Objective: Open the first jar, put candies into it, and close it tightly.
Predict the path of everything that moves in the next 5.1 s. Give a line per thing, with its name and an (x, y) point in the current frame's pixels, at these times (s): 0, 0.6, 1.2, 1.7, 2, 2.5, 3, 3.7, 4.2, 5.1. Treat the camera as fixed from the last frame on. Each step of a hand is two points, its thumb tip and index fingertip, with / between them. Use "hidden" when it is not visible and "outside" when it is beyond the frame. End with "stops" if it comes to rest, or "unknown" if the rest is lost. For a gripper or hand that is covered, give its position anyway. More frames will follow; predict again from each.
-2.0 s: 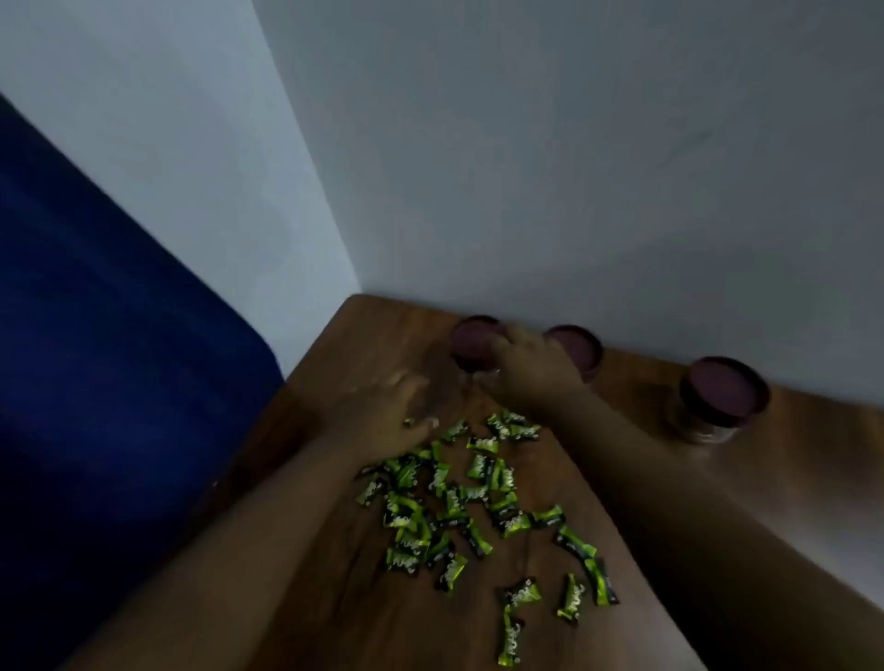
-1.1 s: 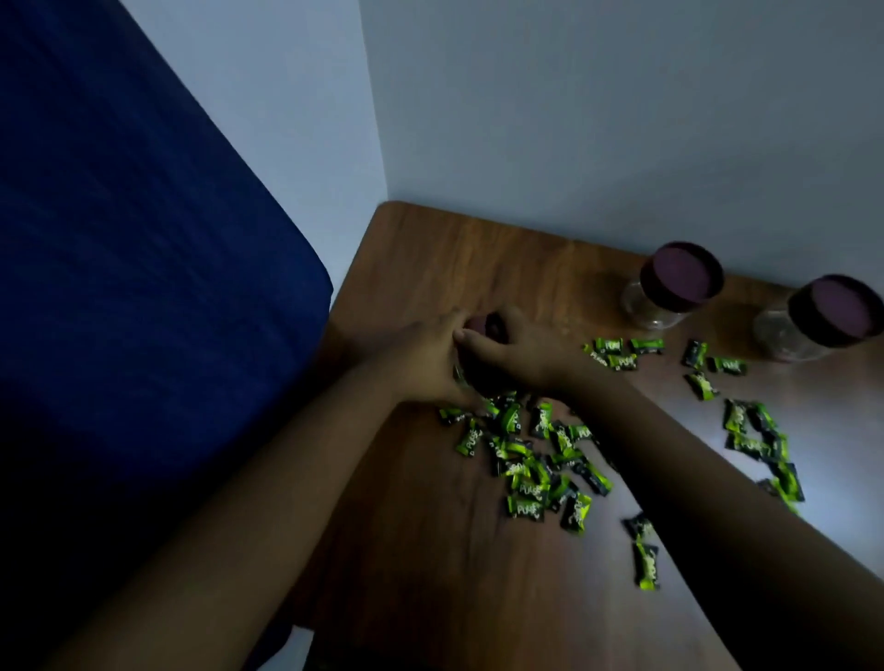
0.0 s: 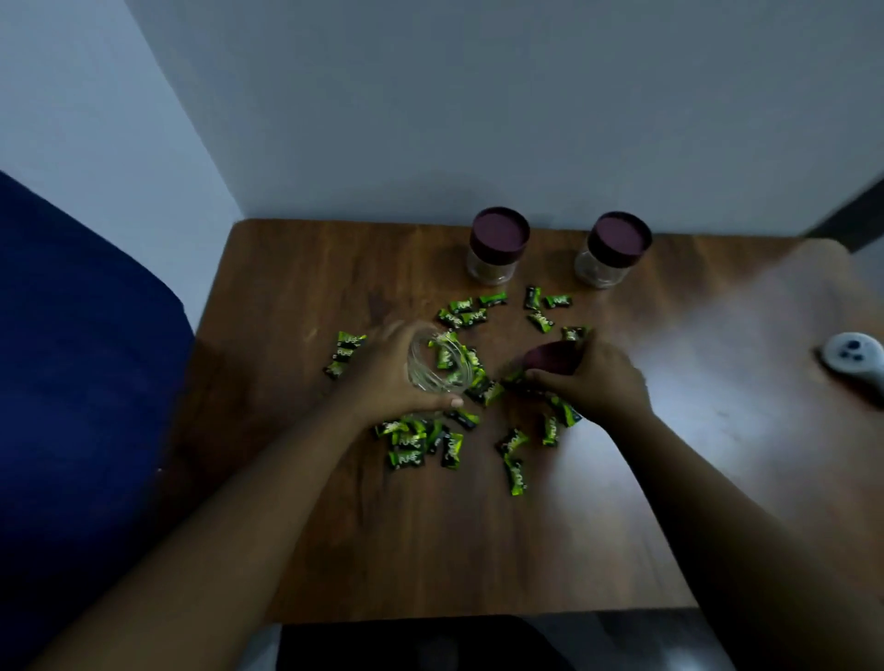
clear plastic jar: (439, 362) (563, 361) (443, 360) (401, 357) (444, 348) (462, 359) (455, 358) (421, 379) (449, 376) (561, 383)
maroon jar lid: (552, 364) (729, 373) (708, 374) (708, 374) (708, 374) (708, 374) (708, 374) (708, 374) (708, 374) (658, 361)
handful of green wrapped candies: hidden (614, 346) (539, 360) (479, 370) (517, 281) (471, 340) (455, 356) (422, 377) (452, 376) (575, 380)
handful of green wrapped candies: (515, 459) (515, 459) (515, 459) (515, 459) (515, 459) (515, 459) (515, 459) (497, 409) (469, 349) hidden
left hand: (460, 406)/(438, 330) (589, 397)/(559, 333) (475, 391)/(425, 334) (431, 386)/(384, 329) (467, 381)/(434, 313) (486, 388)/(475, 319) (475, 399)/(448, 322) (443, 418)/(409, 342) (481, 405)/(456, 334) (578, 423)/(555, 346)
right hand: (526, 375)/(579, 357) (650, 371)/(680, 336) (456, 421)/(453, 353) (459, 375)/(464, 362) (495, 275)/(496, 287) (459, 293)/(466, 312) (516, 316)/(508, 312) (479, 394)/(492, 390) (458, 291)/(450, 330) (637, 352)/(650, 331)

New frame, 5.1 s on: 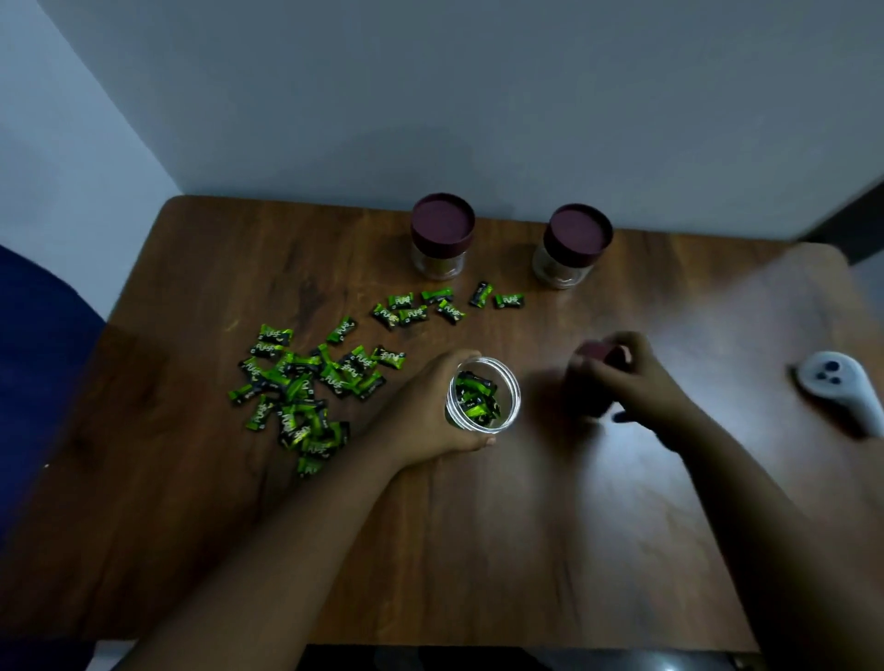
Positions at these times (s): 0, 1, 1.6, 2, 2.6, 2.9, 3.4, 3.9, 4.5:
clear plastic jar: (481, 397) (441, 383) (435, 380) (427, 405) (427, 408) (409, 424) (411, 417) (444, 389) (445, 386)
maroon jar lid: (597, 376) (472, 370) (486, 351) (481, 380) (479, 389) (460, 417) (461, 418) (485, 388) (493, 369)
handful of green wrapped candies: (475, 400) hidden (430, 392) (428, 418) (430, 424) (413, 438) (412, 425) (440, 398) (443, 398)
left hand: (494, 443)/(480, 354) (473, 424)/(455, 331) (438, 319)/(457, 345) (442, 343)/(456, 384) (442, 355)/(458, 398) (438, 361)/(454, 405) (429, 357)/(443, 398) (435, 340)/(447, 351) (446, 323)/(470, 362)
right hand: (571, 366)/(595, 342) (469, 417)/(458, 319) (474, 401)/(471, 320) (479, 434)/(463, 341) (481, 441)/(457, 347) (477, 466)/(430, 370) (474, 458)/(439, 363) (457, 411)/(463, 366) (478, 421)/(475, 334)

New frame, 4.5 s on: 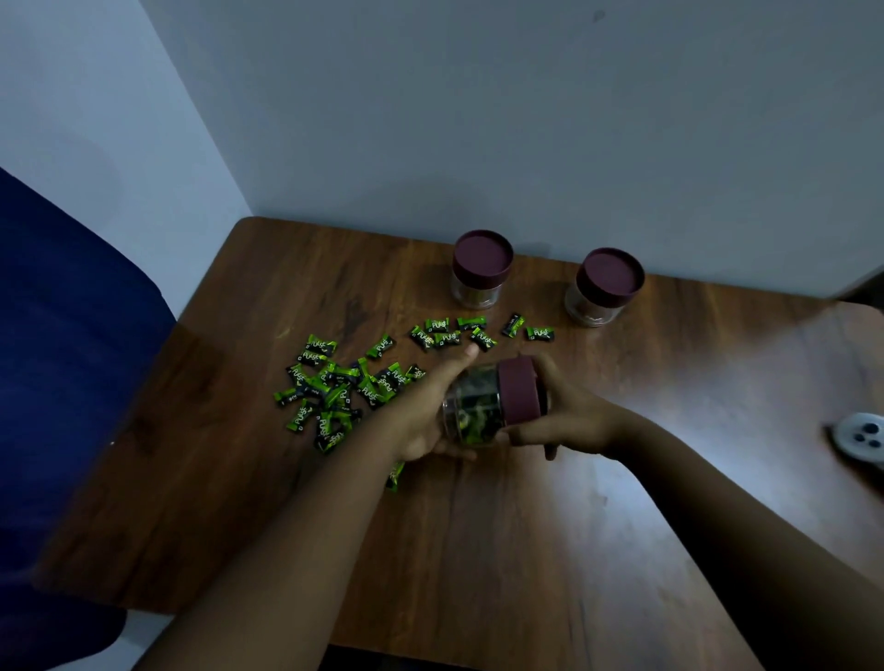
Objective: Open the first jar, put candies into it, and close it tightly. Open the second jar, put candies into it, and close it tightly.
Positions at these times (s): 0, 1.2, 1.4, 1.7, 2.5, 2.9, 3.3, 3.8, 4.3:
clear plastic jar: (474, 405) (373, 270) (374, 262) stops
maroon jar lid: (521, 392) (373, 241) (371, 231) stops
clear plastic jar: (477, 289) (477, 289) (470, 289) (460, 289) (378, 371) (397, 383) (464, 427) (494, 448) (494, 448)
maroon jar lid: (483, 257) (483, 257) (483, 257) (466, 256) (405, 367) (441, 383) (545, 397) (564, 404) (582, 412)
handful of green wrapped candies: (471, 416) hidden hidden (373, 270) stops
handful of green wrapped candies: hidden hidden hidden hidden hidden hidden (387, 386) (387, 386) (362, 389)
left hand: (480, 346)/(498, 386) (384, 286)/(360, 245) (372, 278)/(337, 255) (394, 323)/(376, 287) (381, 424)/(392, 334) (405, 433)/(400, 340) (474, 483)/(458, 396) (450, 492)/(437, 397) (294, 456)/(289, 407)
right hand: (503, 440)/(506, 359) (385, 296)/(398, 256) (418, 271)/(430, 250) (438, 278)/(472, 223) (382, 378)/(394, 332) (435, 421)/(420, 333) (525, 417)/(570, 404) (512, 383)/(534, 361) (337, 403)/(355, 359)

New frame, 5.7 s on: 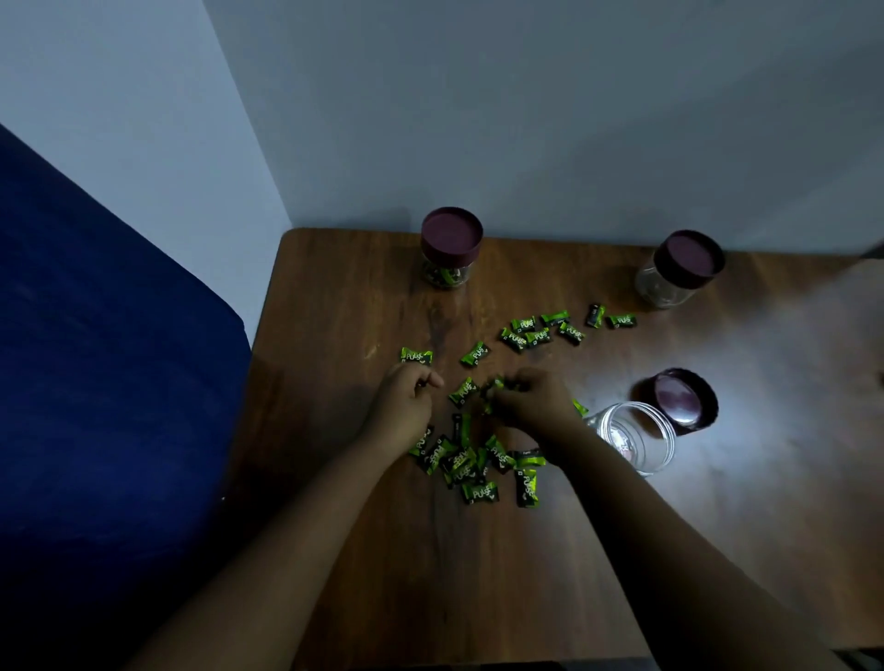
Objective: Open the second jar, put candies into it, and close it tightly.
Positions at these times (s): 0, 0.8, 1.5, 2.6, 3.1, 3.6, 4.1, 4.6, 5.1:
clear plastic jar: (631, 439) (631, 439) (631, 439) (631, 439) (628, 440) (615, 436) (617, 428) (620, 441) (597, 440)
maroon jar lid: (684, 398) (684, 398) (684, 398) (684, 398) (684, 398) (684, 398) (678, 386) (674, 401) (626, 425)
handful of green wrapped candies: (500, 392) (661, 440) (680, 453) (680, 453) (671, 444) (646, 442) (648, 437) (654, 450) (653, 449)
handful of green wrapped candies: (418, 389) (628, 425) hidden hidden hidden hidden hidden hidden hidden
few green wrapped candies: (564, 409) (564, 409) (564, 409) (665, 430) (682, 486) (701, 431) hidden hidden hidden
left hand: (421, 388)/(440, 386) (629, 421)/(656, 413) (604, 381)/(619, 380) (663, 429)/(663, 408) (639, 435)/(626, 404) (645, 479)/(609, 390) (644, 476)/(613, 388) (658, 475)/(627, 399) (645, 472)/(610, 397)
right hand: (493, 397)/(494, 397) (667, 431)/(644, 407) (665, 421)/(645, 379) (651, 373)/(665, 356) (658, 410)/(666, 405) (655, 431)/(674, 431) (654, 431)/(642, 373) (666, 419)/(675, 383) (640, 475)/(603, 384)

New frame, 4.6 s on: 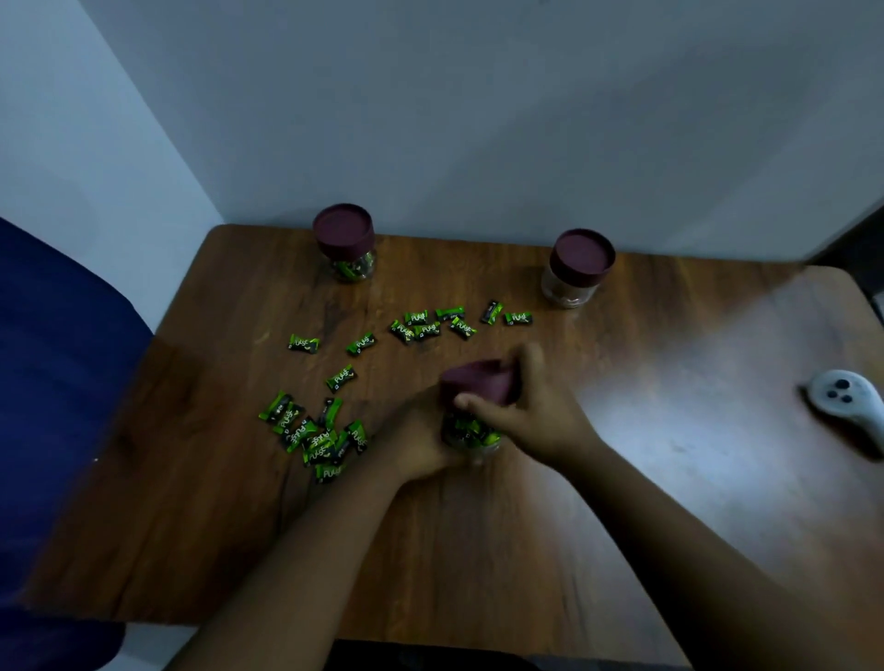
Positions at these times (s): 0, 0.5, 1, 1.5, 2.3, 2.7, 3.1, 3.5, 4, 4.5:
clear plastic jar: (472, 430) (454, 429) (454, 427) (466, 420) (447, 425) (440, 390) (428, 437) (437, 429) (425, 460) (446, 410)
maroon jar lid: (479, 383) (463, 412) (467, 412) (492, 387) (481, 395) (485, 373) (462, 424) (470, 411) (462, 440) (482, 390)
handful of green wrapped candies: (474, 434) (469, 433) (464, 431) (458, 429) (441, 432) (432, 391) (424, 448) (433, 435) (422, 469) (438, 414)
left hand: (488, 463)/(479, 388) (481, 461)/(467, 387) (481, 462)/(466, 384) (478, 450)/(460, 388) (438, 374)/(475, 425) (437, 381)/(440, 363) (447, 379)/(471, 438) (416, 387)/(458, 404) (441, 409)/(466, 473) (425, 367)/(464, 401)
right hand: (462, 400)/(498, 369) (479, 463)/(447, 371) (475, 463)/(452, 371) (490, 439)/(475, 359) (485, 451)/(464, 366) (474, 421)/(475, 348) (483, 468)/(438, 386) (478, 465)/(455, 373) (495, 480)/(433, 414) (462, 390)/(465, 338)

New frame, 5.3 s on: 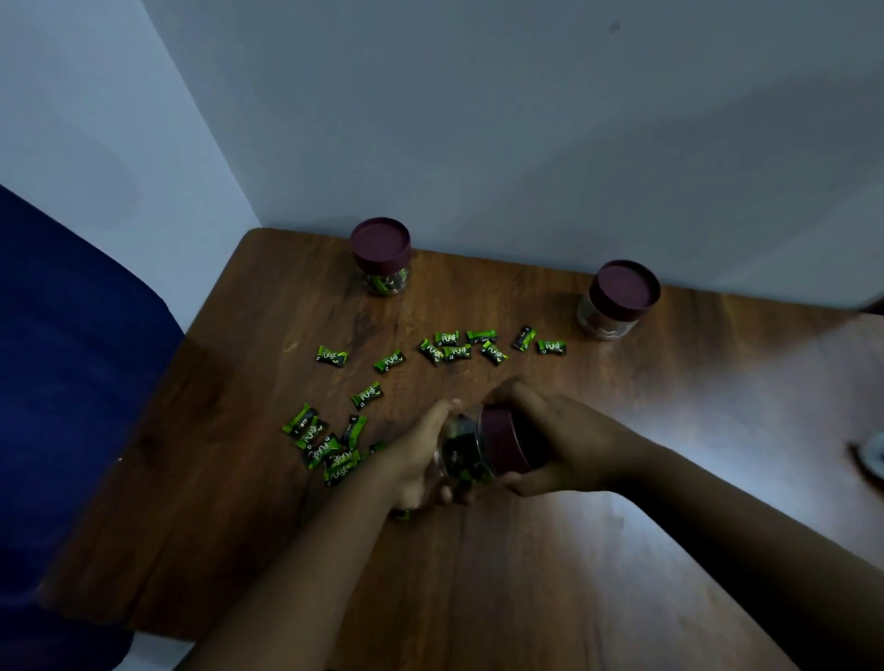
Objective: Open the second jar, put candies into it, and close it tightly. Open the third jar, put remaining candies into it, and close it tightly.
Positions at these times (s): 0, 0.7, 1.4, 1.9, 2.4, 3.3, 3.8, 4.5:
clear plastic jar: (463, 447) (473, 439) (446, 443) (462, 411) (456, 314) (443, 271) stops
maroon jar lid: (508, 439) (514, 421) (493, 433) (499, 397) (458, 283) (446, 239) stops
clear jar with maroon lid: (617, 299) (617, 299) (617, 299) (617, 299) (617, 299) (609, 295) (502, 358) (480, 425)
handful of green wrapped candies: (461, 457) (470, 446) (445, 452) (461, 418) (453, 358) (443, 278) stops
left hand: (463, 403)/(488, 453) (457, 394)/(496, 445) (459, 395)/(485, 455) (441, 377)/(484, 390) (386, 300)/(381, 288) (468, 297)/(476, 290) (496, 334)/(483, 326) (483, 456)/(492, 384)
right hand: (501, 484)/(489, 401) (506, 407)/(506, 363) (489, 483)/(471, 379) (486, 439)/(488, 352) (433, 317)/(476, 260) (589, 299)/(636, 272) (514, 349)/(533, 362) (481, 399)/(479, 364)

